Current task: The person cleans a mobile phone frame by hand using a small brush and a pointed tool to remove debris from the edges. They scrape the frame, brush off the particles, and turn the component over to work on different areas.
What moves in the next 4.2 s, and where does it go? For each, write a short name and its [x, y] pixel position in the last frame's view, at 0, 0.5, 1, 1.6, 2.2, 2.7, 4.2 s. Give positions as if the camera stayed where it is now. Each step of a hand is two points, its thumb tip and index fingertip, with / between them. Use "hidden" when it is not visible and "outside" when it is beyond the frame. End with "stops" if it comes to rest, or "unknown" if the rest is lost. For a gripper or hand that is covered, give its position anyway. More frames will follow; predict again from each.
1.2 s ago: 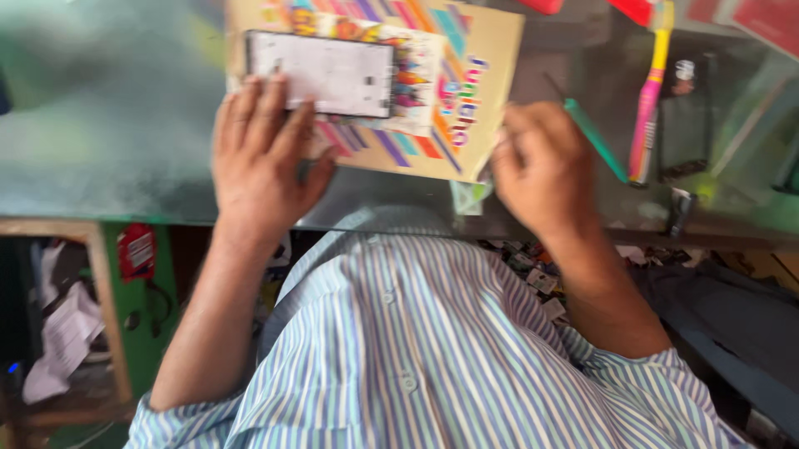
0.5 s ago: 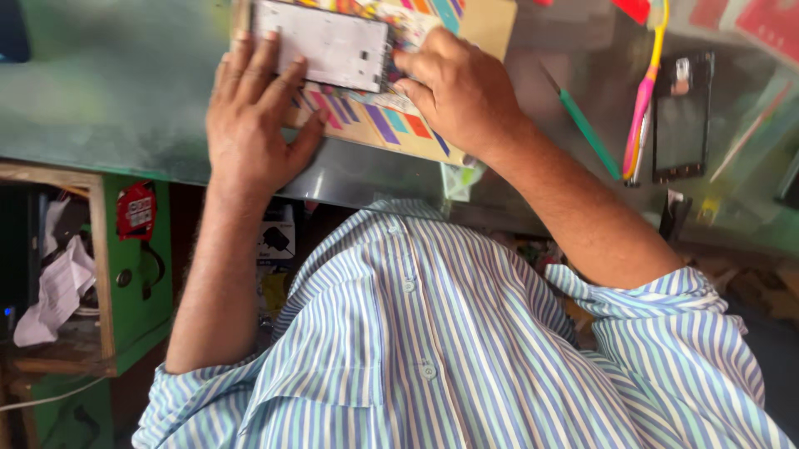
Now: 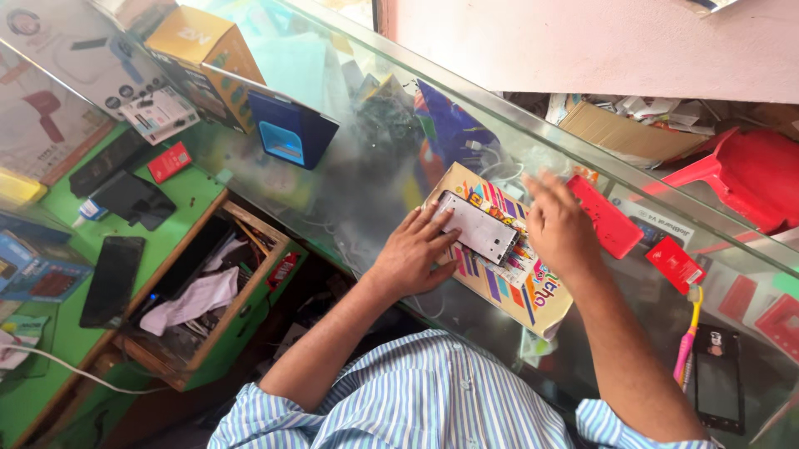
white phone frame with black rim: [476, 227] [476, 227] [476, 227] [422, 164] [430, 163] [432, 162] hidden
pink and yellow toothbrush: [688, 339] [688, 339] [674, 193] [447, 157] [518, 178] [460, 153] [473, 153]
left hand: [454, 259]/[458, 226] [403, 201]/[394, 172] [431, 206]/[427, 174] [426, 213]/[431, 176] stops
right hand: [528, 200]/[525, 185] [617, 180]/[619, 175] [674, 196]/[682, 195] [458, 171]/[442, 156] [520, 180]/[504, 166] [466, 163]/[460, 151] [481, 167]/[474, 155]

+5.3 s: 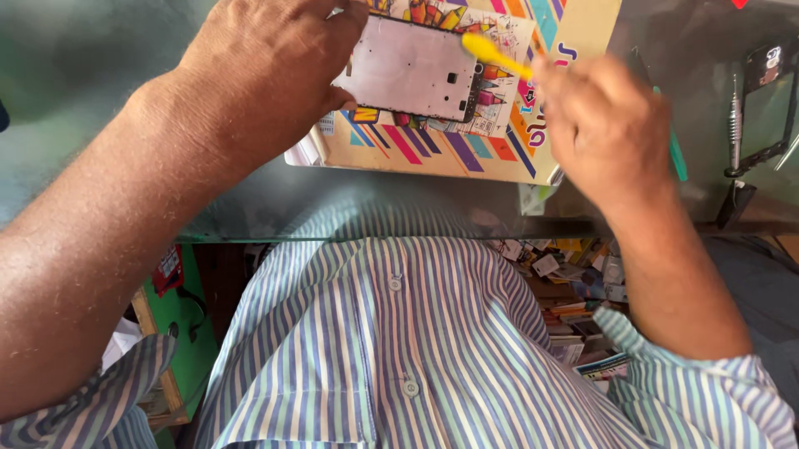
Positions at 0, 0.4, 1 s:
white phone frame with black rim: [402, 69] [405, 72] [388, 51]
pink and yellow toothbrush: [549, 84] [514, 92] [536, 114]
left hand: [349, 110]/[354, 23] [348, 109]/[359, 18] [425, 119]/[431, 63]
right hand: [541, 110]/[543, 106] [524, 99]/[519, 82] [536, 115]/[535, 95]

